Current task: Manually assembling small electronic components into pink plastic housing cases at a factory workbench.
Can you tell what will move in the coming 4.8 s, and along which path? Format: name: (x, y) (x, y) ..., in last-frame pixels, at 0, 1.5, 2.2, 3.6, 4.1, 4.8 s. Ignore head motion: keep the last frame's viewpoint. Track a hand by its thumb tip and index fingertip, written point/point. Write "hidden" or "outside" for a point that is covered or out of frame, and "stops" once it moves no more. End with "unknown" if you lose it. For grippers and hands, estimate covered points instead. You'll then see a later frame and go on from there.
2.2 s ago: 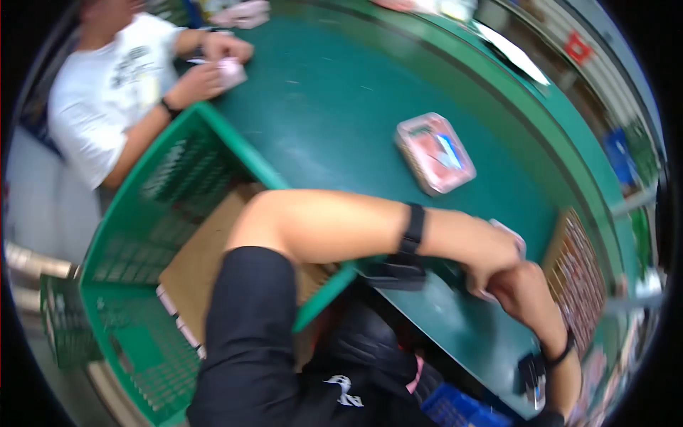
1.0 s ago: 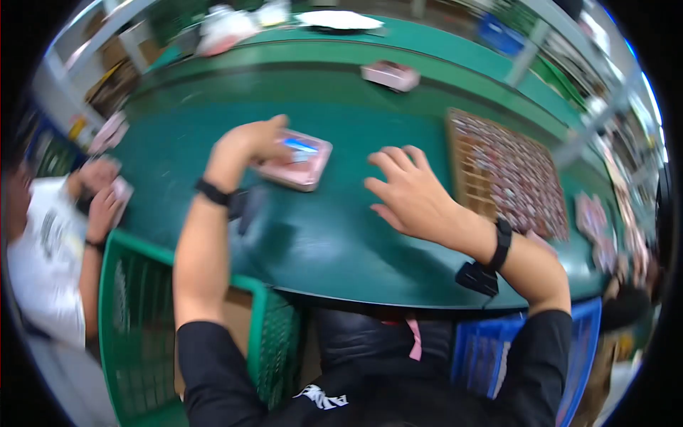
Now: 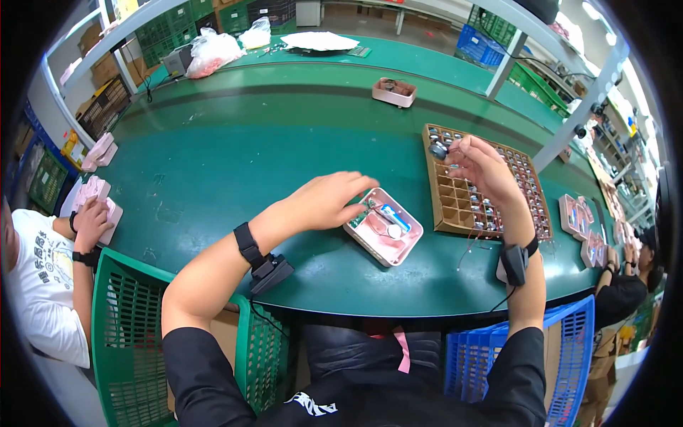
pink plastic housing case: (383, 226) (368, 233) (354, 230) (353, 229) (354, 232) (361, 219)
small round speaker with wires: (439, 149) (372, 194) (376, 183) (347, 212) (349, 213) (352, 199)
left hand: (363, 211)/(375, 188) (369, 203)/(370, 185) (363, 195)/(365, 180) (336, 214)/(337, 208) (339, 214)/(340, 210) (354, 263)/(371, 241)
right hand: (463, 145)/(458, 148) (387, 256)/(379, 208) (375, 199)/(379, 177) (382, 207)/(368, 203) (381, 215)/(371, 205) (389, 210)/(385, 201)

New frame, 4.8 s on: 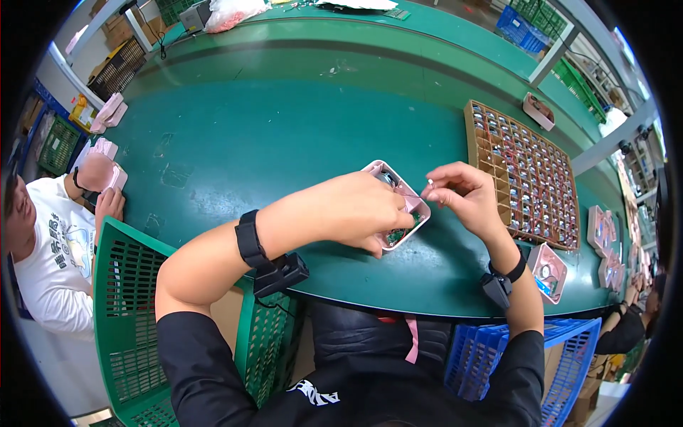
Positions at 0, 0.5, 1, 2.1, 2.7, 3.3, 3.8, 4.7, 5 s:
pink plastic housing case: (395, 206) (393, 203) (382, 205) (371, 205) (348, 210) (322, 221) (332, 83) (352, 54) (352, 54)
pink plastic housing case: hidden hidden hidden (101, 171) (101, 171) (101, 171) (242, 146) (347, 173) (374, 207)
small round speaker with wires: hidden hidden hidden hidden hidden hidden hidden (481, 136) (481, 113)
left hand: (379, 253)/(402, 231) (385, 243)/(380, 220) (370, 243)/(370, 226) (355, 244)/(364, 230) (352, 239)/(367, 229) (354, 223)/(362, 218) (243, 128)/(229, 131) (330, 154)/(341, 149) (355, 182)/(365, 176)
right hand: (427, 198)/(424, 187) (417, 208)/(414, 200) (407, 233)/(405, 224) (405, 225)/(397, 221) (413, 226)/(399, 220) (407, 228)/(390, 220) (397, 128)/(393, 117) (475, 137)/(485, 145) (500, 93)/(497, 100)

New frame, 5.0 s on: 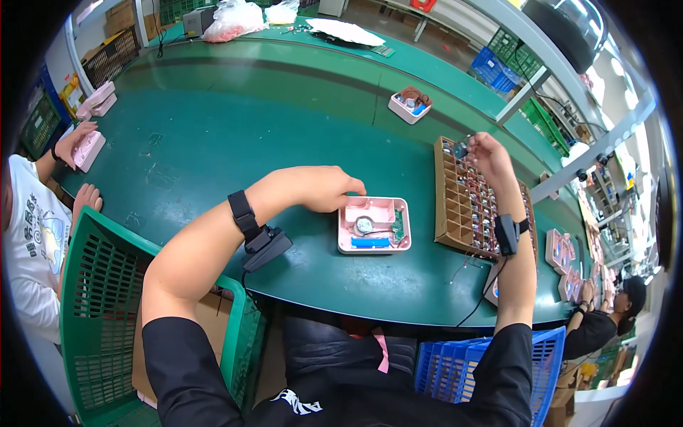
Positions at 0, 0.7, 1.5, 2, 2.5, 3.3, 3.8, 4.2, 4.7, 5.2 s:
pink plastic housing case: (374, 225) (374, 220) (374, 220) (374, 220) (367, 218) (365, 217) (366, 217) (367, 217) (370, 218) (355, 223)
small round speaker with wires: (460, 149) (400, 177) (392, 174) (370, 190) (347, 205) (348, 204) (351, 203) (352, 204) (355, 206) hidden
left hand: (353, 203)/(359, 198) (387, 192)/(386, 173) (383, 183)/(383, 166) (364, 192)/(363, 182) (339, 206)/(339, 199) (341, 208)/(340, 200) (339, 205)/(339, 200) (341, 206)/(341, 199) (346, 207)/(348, 202) (356, 198)/(359, 192)
right hand: (479, 134)/(476, 140) (450, 159)/(447, 175) (447, 159)/(443, 179) (428, 172)/(410, 180) (370, 258)/(380, 195) (367, 254)/(380, 196) unknown

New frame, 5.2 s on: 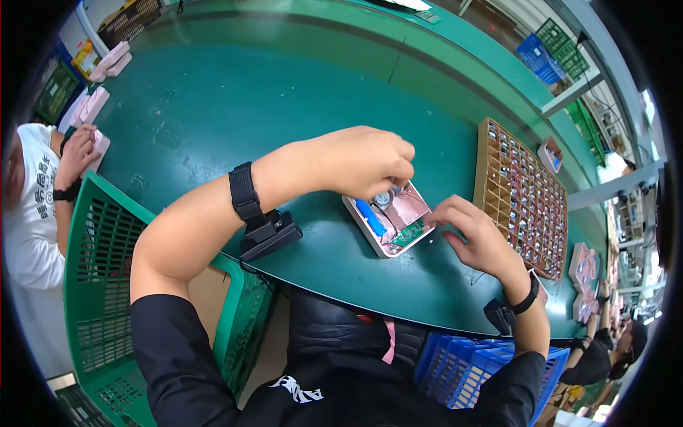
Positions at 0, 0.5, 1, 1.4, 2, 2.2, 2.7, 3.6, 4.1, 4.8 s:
pink plastic housing case: (388, 217) (385, 213) (374, 210) (367, 209) (360, 205) (355, 206) (344, 208) (335, 215) (348, 218) (518, 76)
left hand: (392, 182)/(397, 175) (370, 245)/(392, 236) (363, 241)/(383, 231) (362, 241)/(384, 232) (361, 241)/(386, 231) (360, 243)/(381, 232) (357, 232)/(377, 225) (350, 233)/(368, 226) (358, 231)/(370, 227) (363, 108)/(352, 105)
right hand: (446, 236)/(432, 221) (425, 231)/(423, 218) (412, 226)/(405, 215) (408, 226)/(401, 216) (408, 222)/(403, 213) (408, 229)/(398, 219) (399, 235)/(392, 229) (402, 237)/(388, 232) (402, 234)/(390, 229) (410, 133)/(404, 112)

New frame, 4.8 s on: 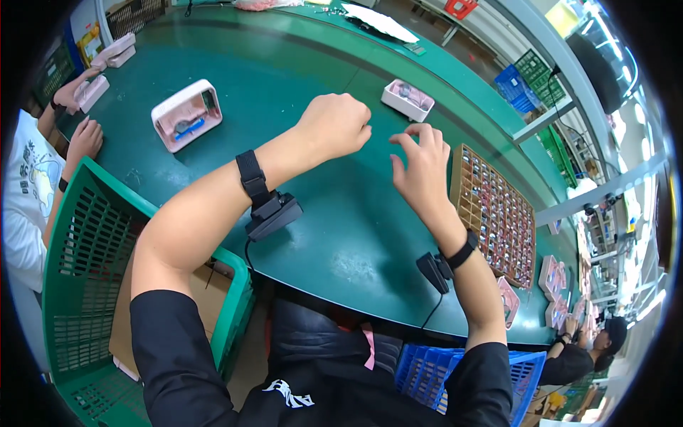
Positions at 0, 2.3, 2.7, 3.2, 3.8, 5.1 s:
pink plastic housing case: (187, 115) (187, 115) (187, 115) (187, 115) (187, 115) (379, 219)
small round speaker with wires: hidden (425, 203) (410, 181) (392, 173) (387, 175) (370, 199)
left hand: (365, 127)/(355, 124) (385, 194)/(390, 175) (399, 200)/(397, 183) (378, 185)/(377, 168) (381, 180)/(385, 168) (362, 200)/(363, 194)
right hand: (402, 152)/(399, 134) (500, 187)/(488, 214) (495, 174)/(478, 195) (390, 191)/(403, 168) (386, 189)/(398, 173) (378, 247)/(393, 190)

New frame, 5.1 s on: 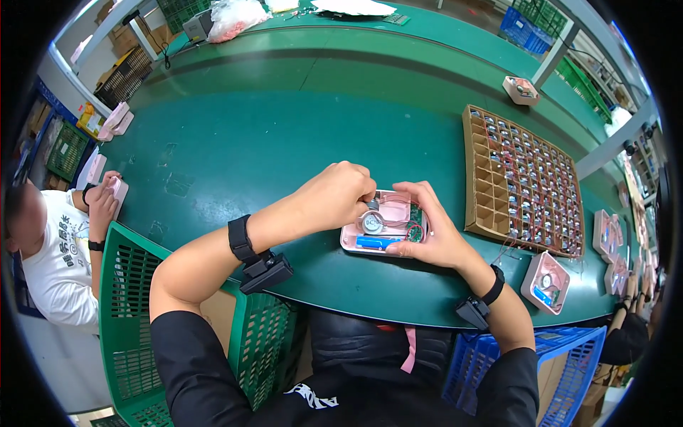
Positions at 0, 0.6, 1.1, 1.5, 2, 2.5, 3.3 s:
pink plastic housing case: (384, 224) (385, 225) (393, 226) (397, 217) (392, 214) (387, 205) (390, 204)
small round speaker with wires: (371, 204) (370, 203) hidden hidden hidden (389, 177) (394, 178)
left hand: (364, 207)/(364, 200) (359, 203)/(367, 182) (358, 242)/(405, 222) (377, 246)/(405, 229) (371, 240)/(387, 228) (370, 244)/(378, 234) (377, 244)/(385, 237)
right hand: (389, 254)/(396, 187) (441, 246)/(437, 180) (436, 232)/(427, 222) (429, 211)/(423, 202) (414, 218)/(410, 212) (404, 228)/(396, 221) (417, 229)/(398, 226)

